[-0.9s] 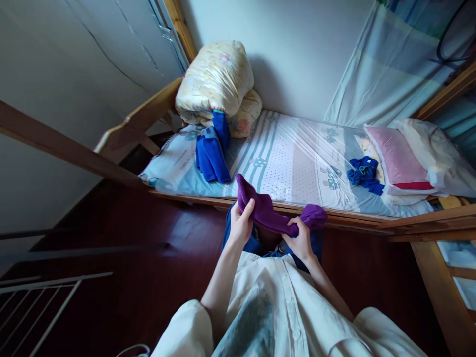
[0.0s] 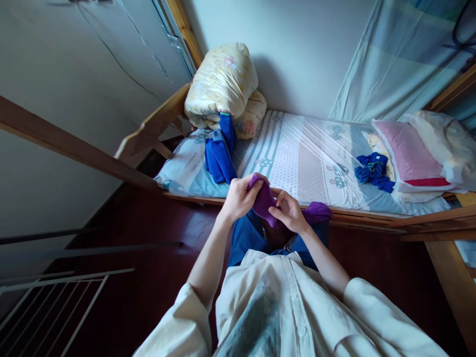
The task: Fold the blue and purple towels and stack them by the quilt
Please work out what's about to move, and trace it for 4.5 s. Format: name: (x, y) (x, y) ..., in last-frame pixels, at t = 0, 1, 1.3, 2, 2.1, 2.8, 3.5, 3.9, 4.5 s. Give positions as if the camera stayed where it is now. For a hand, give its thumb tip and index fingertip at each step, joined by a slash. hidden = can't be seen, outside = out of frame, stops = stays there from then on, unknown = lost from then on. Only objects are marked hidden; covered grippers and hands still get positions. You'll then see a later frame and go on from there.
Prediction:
purple towel: (268, 202) (233, 191) (238, 187) (259, 219) (259, 219) (253, 197) (257, 193) (258, 180) (276, 179)
left hand: (265, 179)/(266, 186) (194, 138)/(207, 151) (212, 141)/(222, 156) (266, 199)/(276, 201) (264, 197)/(273, 199) (214, 148)/(232, 152) (200, 132)/(209, 136) (179, 136)/(187, 139) (189, 148)/(194, 151)
right hand: (269, 209)/(276, 207) (291, 217)/(289, 208) (259, 211)/(258, 202) (265, 205)/(264, 206) (266, 207)/(266, 208) (299, 246)/(301, 242) (312, 228)/(312, 233) (336, 209)/(339, 213) (370, 182)/(367, 183)

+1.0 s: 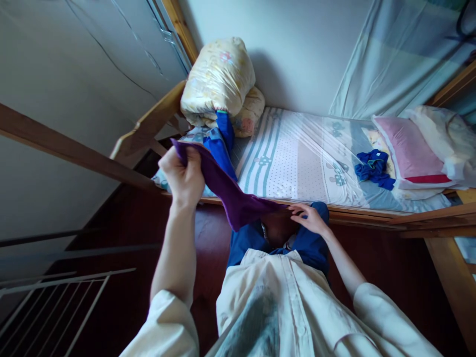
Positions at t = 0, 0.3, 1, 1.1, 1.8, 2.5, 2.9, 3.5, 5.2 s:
purple towel: (229, 193) (235, 188) (258, 220) (258, 220) (251, 197) (254, 194) (256, 180) (275, 178) (294, 157)
left hand: (187, 139)/(202, 151) (205, 142)/(218, 156) (264, 200)/(274, 202) (261, 198)/(271, 200) (209, 149)/(228, 153) (195, 131)/(204, 136) (173, 136)/(182, 139) (185, 148)/(190, 151) unknown
right hand: (290, 217)/(288, 208) (258, 212)/(257, 202) (263, 206)/(263, 206) (265, 207)/(264, 208) (299, 246)/(300, 242) (312, 228)/(311, 232) (336, 209)/(339, 212) (370, 180)/(368, 181) (378, 138)/(379, 138)

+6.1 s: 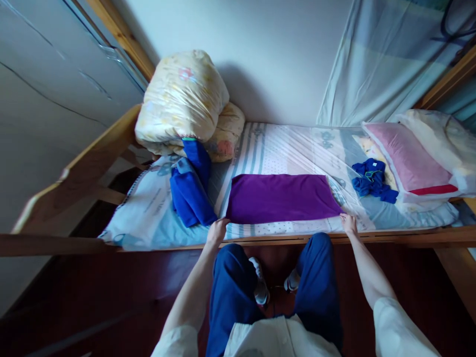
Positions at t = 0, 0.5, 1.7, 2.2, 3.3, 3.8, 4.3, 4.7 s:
purple towel: (283, 198) (282, 200) (274, 186) stops
left hand: (224, 223)/(232, 220) (220, 233)/(226, 233) (256, 224)/(254, 211) (256, 223)/(254, 211) (264, 216)/(263, 206) (240, 210)/(245, 202) (273, 209)/(276, 201) (246, 192)/(243, 184)
right hand: (341, 216)/(337, 213) (343, 227)/(339, 224) (289, 209)/(287, 201) (325, 205)/(325, 198) (275, 213)/(276, 202) stops

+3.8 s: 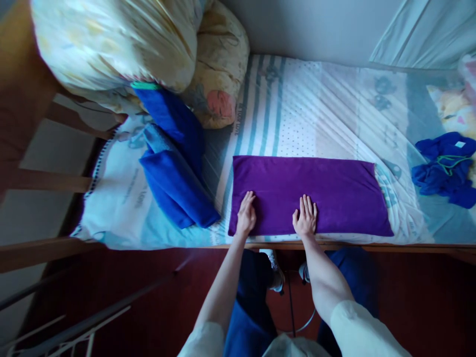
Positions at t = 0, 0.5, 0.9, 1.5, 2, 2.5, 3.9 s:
left hand: (252, 206)/(257, 195) (296, 207)/(301, 194) (259, 179)/(254, 166) (252, 169)/(242, 157) (280, 205)/(281, 191) stops
right hand: (297, 211)/(300, 196) (296, 211)/(299, 197) (297, 211)/(300, 196) (297, 211)/(300, 195) (297, 211)/(300, 196) (321, 197)/(320, 184) (358, 172)/(365, 161)

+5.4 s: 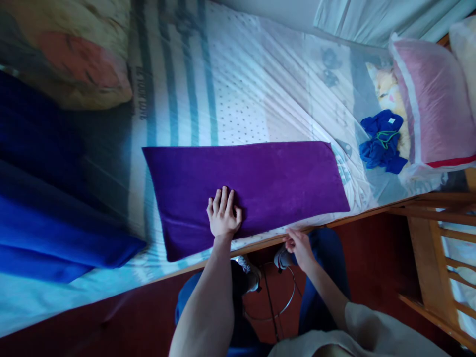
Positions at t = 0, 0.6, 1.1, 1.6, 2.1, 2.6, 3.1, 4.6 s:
purple towel: (249, 191) (249, 191) (249, 191) (249, 191) (265, 187) (266, 187) (268, 190) outside
left hand: (238, 207)/(233, 188) (238, 207)/(233, 189) (238, 205)/(236, 190) (266, 162)/(267, 155) (263, 150)/(265, 150) (263, 145)/(267, 146) (267, 145)/(270, 142) unknown
right hand: (290, 225)/(286, 229) (270, 217)/(278, 229) (272, 215)/(276, 222) stops

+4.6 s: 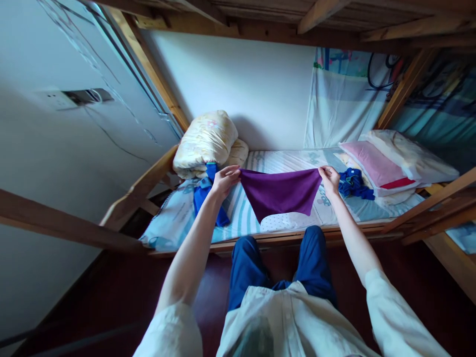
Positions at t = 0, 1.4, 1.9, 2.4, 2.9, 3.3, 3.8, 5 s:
purple towel: (280, 192) (274, 184) (274, 190) (277, 205) stops
left hand: (242, 170)/(238, 167) (242, 164)/(240, 166) (246, 200)/(247, 200) (252, 230)/(255, 227) (251, 231)/(254, 231) (252, 228)/(253, 230) (251, 230)/(253, 231) (264, 220)/(263, 212)
right hand: (317, 167)/(320, 168) (299, 163)/(303, 163) (301, 193)/(301, 192) (304, 222)/(301, 222) (304, 223)/(302, 224) (303, 218)/(301, 214) (288, 214)/(289, 207) (290, 216)/(290, 207)

